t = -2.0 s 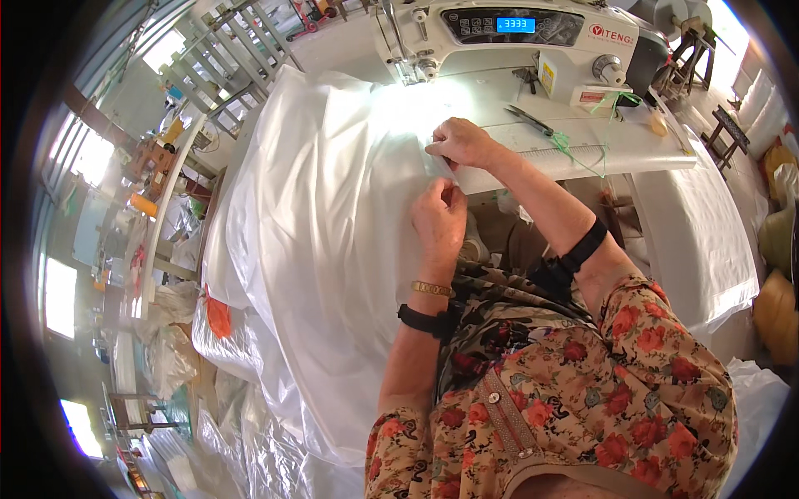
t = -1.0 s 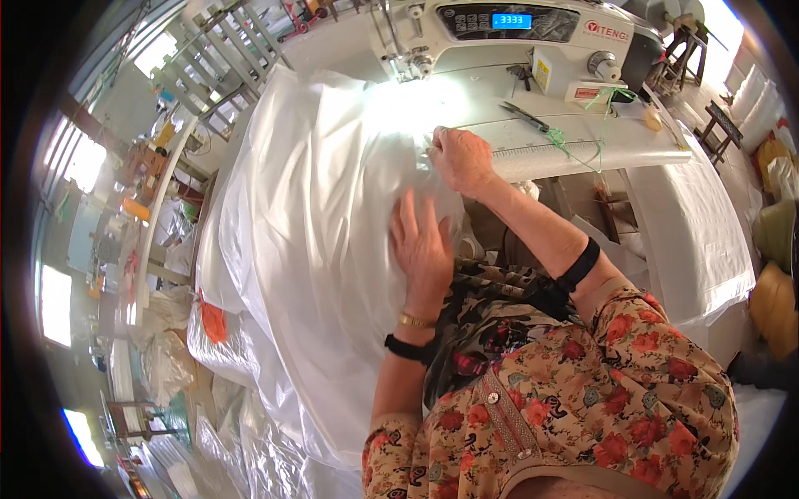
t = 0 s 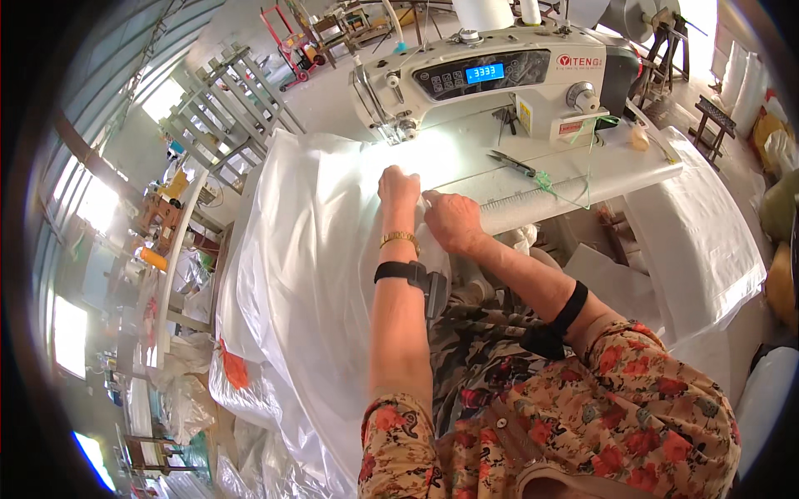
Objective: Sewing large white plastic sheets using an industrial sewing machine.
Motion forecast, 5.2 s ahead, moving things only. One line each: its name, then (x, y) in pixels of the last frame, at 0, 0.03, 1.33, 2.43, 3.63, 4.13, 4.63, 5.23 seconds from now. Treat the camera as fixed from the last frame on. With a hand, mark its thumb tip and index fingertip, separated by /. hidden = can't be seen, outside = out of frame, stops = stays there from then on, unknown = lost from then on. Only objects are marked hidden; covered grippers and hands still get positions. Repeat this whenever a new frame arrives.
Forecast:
large white plastic sheet: (318, 268) (319, 269) (310, 260) (329, 305) (325, 290) (327, 297) (328, 297) (321, 287)
left hand: (410, 180)/(406, 180) (411, 179)/(406, 179) (403, 189)/(404, 185) (429, 331)/(418, 316) (426, 305)/(425, 285) (427, 304)/(425, 287) (446, 302)/(445, 285) (423, 274)/(421, 276)
right hand: (431, 209)/(433, 207) (432, 210)/(434, 208) (421, 213)/(419, 211) (421, 196)/(424, 193) (421, 177)/(421, 180) (419, 181)/(422, 187) (427, 189)/(429, 190) (421, 189)/(427, 186)

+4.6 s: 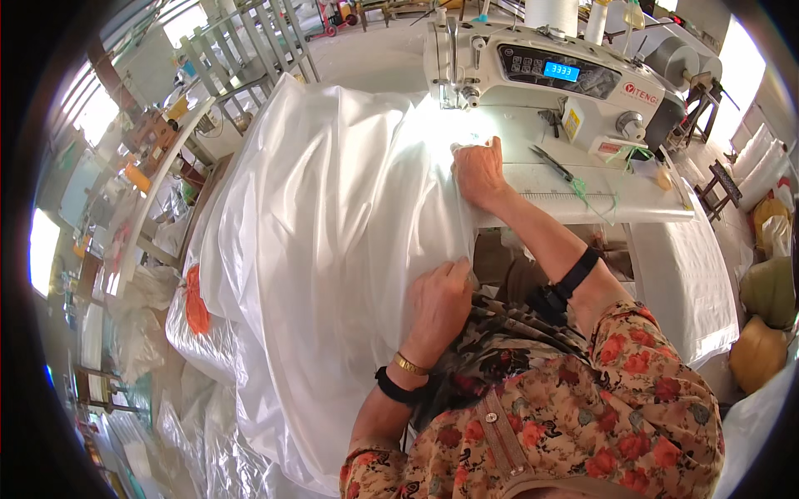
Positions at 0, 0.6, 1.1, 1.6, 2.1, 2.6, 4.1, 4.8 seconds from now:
large white plastic sheet: (331, 249) (325, 238) (329, 235) (327, 223) (348, 230) (334, 234) (271, 250) (197, 262)
left hand: (464, 281)/(467, 264) (443, 247)/(440, 249) (444, 229)/(442, 232) (435, 223)/(434, 225) (338, 193)/(337, 172) (289, 196)/(275, 187) (294, 424)/(276, 421) unknown
right hand: (460, 165)/(461, 166) (454, 163)/(458, 162) (451, 163)/(454, 156) (449, 165)/(453, 157) (454, 163)/(458, 153) (451, 168)/(448, 160) (337, 279)/(322, 282) (359, 281)/(344, 272)

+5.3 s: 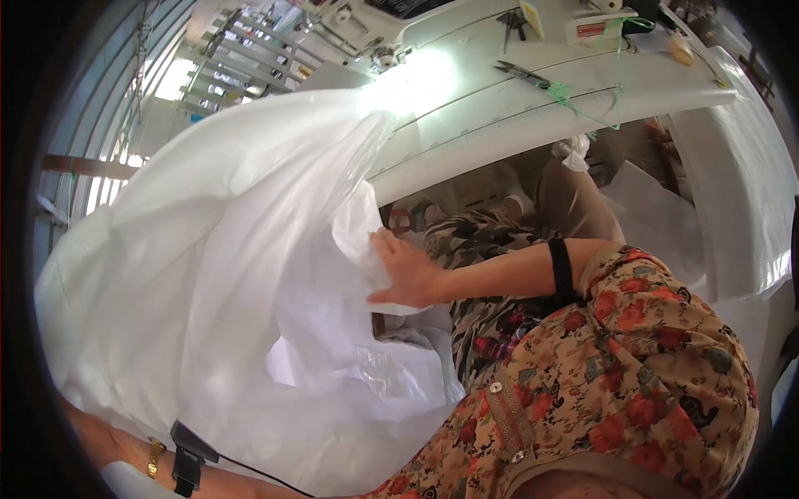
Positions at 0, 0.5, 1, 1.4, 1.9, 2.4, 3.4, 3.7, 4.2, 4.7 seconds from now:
large white plastic sheet: (237, 281) (275, 276) (354, 268) (380, 276) (367, 275) (347, 276) (348, 282) (354, 281) (360, 275) (356, 286)
right hand: (377, 294)/(378, 233) (407, 358)/(410, 355) (439, 268)/(437, 271) (479, 224)/(488, 236) (474, 245)/(472, 226) (394, 253)/(389, 255) (407, 273)/(421, 284) (434, 347)/(435, 318) (467, 246)/(468, 226) (457, 245)/(464, 253)

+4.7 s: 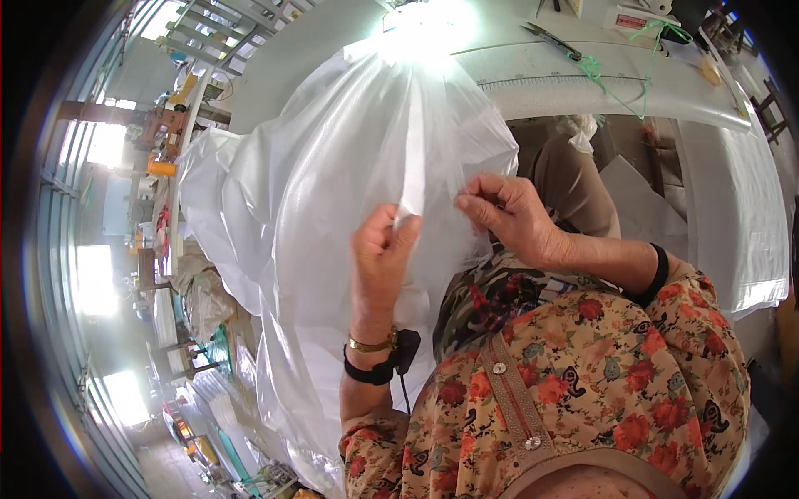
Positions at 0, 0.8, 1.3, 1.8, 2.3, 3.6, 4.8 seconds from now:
large white plastic sheet: (337, 237) (339, 226) (342, 167) (349, 207) (352, 219) (359, 178) (356, 198)
left hand: (415, 218)/(413, 222) (412, 211)/(417, 222) (383, 193)/(383, 193) (456, 207)/(454, 215) (455, 208)/(452, 217) (327, 70)/(319, 71) (400, 49)/(395, 47)
right hand: (462, 202)/(466, 212) (433, 291)/(434, 276) (352, 220)/(340, 208) (506, 150)/(519, 139) (475, 233)/(477, 235) (437, 168)/(440, 159) (432, 164)/(432, 155)

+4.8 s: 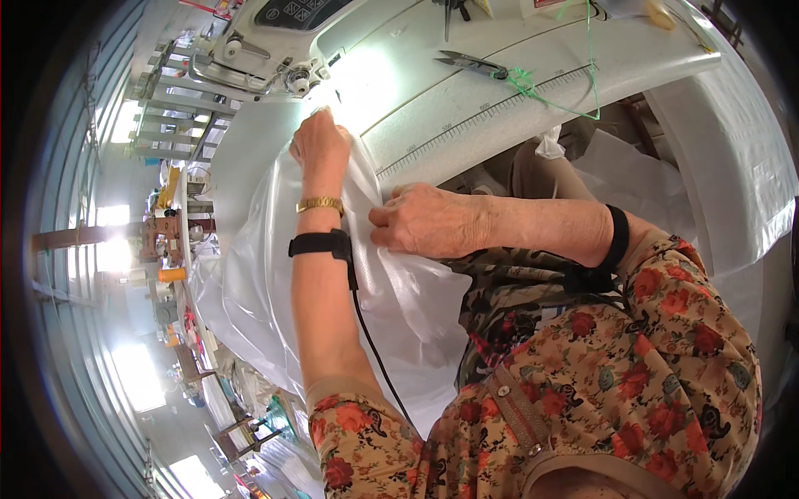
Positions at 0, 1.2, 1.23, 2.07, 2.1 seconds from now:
large white plastic sheet: (343, 293) (297, 288) (294, 290) (304, 289) (305, 290)
left hand: (333, 127)/(328, 126) (343, 135)/(336, 144) (344, 135)/(337, 143) (345, 128)/(342, 122) (349, 129)/(341, 122)
right hand: (397, 245)/(393, 236) (385, 263)/(380, 257) (384, 267)/(378, 260) (355, 106)/(360, 94) (355, 107)/(360, 93)

